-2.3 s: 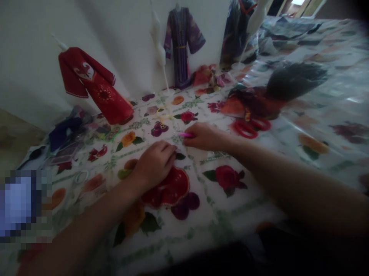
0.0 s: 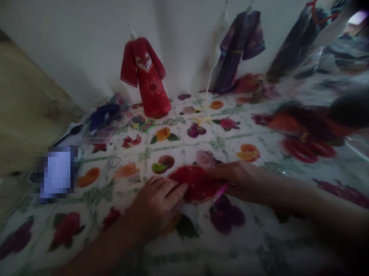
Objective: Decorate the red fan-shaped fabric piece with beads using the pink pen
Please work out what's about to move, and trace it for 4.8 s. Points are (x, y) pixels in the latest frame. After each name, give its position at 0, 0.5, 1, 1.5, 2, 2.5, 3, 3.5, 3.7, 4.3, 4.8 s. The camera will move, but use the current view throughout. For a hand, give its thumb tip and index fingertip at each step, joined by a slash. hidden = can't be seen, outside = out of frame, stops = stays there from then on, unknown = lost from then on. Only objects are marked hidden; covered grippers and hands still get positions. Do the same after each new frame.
pink pen: hidden (223, 197) (224, 209) (226, 216) (225, 209) (223, 180) (221, 155) (223, 152) (222, 149) (218, 142) (239, 127)
left hand: (181, 197)/(188, 187) (181, 201)/(188, 197) (185, 211)/(193, 204) (185, 213)/(194, 209) (186, 215)/(194, 210) (188, 217)/(192, 210) (183, 212)/(196, 205) (184, 207)/(193, 203) (183, 208)/(194, 202) (185, 210)/(194, 205) (185, 212)/(192, 208)

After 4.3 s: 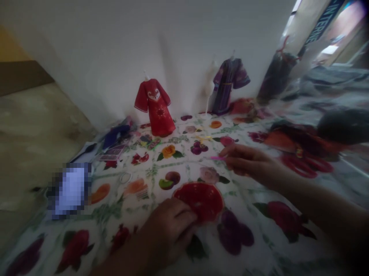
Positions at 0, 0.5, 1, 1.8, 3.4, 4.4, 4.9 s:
pink pen: (219, 158) (236, 145) (230, 149) (230, 158) hidden hidden hidden
left hand: (193, 225)/(201, 220) (194, 227)/(200, 224) (192, 225)/(200, 216) (139, 171)/(146, 169) (181, 202)/(184, 200) (163, 142)/(160, 140) (162, 142)/(159, 141)
right hand: (224, 159)/(220, 158) (230, 145)/(232, 147) (223, 140)/(226, 153) (231, 149)/(222, 159) (215, 204)/(223, 212) (216, 204)/(232, 220) (216, 206)/(229, 218)

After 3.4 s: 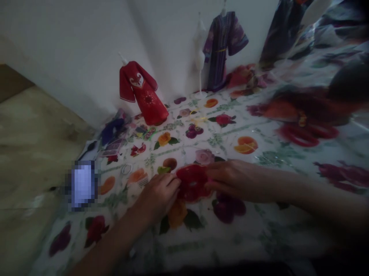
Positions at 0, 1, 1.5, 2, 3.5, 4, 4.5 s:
left hand: (177, 186)/(181, 184) (157, 131)/(155, 129) (157, 131)/(154, 131) (158, 131)/(155, 131) (151, 130)/(152, 131) (165, 161)/(167, 164) (163, 163)/(164, 162)
right hand: (206, 185)/(216, 191) (205, 186)/(221, 198) (205, 187)/(219, 196) stops

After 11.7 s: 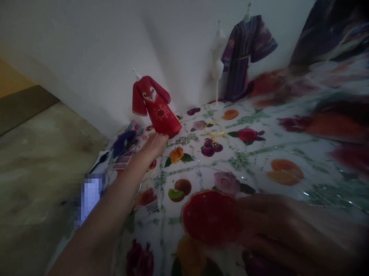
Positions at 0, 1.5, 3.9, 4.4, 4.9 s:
left hand: (170, 145)/(166, 142) (163, 142)/(162, 143) (166, 144)/(164, 143) (169, 143)/(165, 143) (173, 140)/(170, 139)
right hand: (239, 236)/(263, 264) (241, 237)/(266, 257) (246, 243)/(266, 263) (248, 249)/(275, 275) (247, 240)/(277, 272)

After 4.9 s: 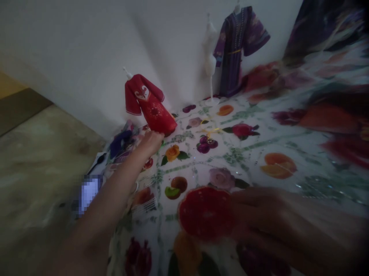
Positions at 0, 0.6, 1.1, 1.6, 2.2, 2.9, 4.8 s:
pink pen: (238, 232) hidden hidden (241, 240) (245, 244) (277, 219) (218, 190)
left hand: (169, 138)/(166, 137) (161, 139)/(158, 140) (164, 171)/(166, 173) (166, 174)/(167, 176) (166, 174)/(167, 177) (167, 185)/(166, 188) (186, 236)/(193, 222)
right hand: (238, 234)/(267, 263) (238, 234)/(259, 256) (239, 242)/(269, 272) (244, 250)/outside (244, 248)/outside (255, 192)/(251, 214) (203, 196)/(208, 198)

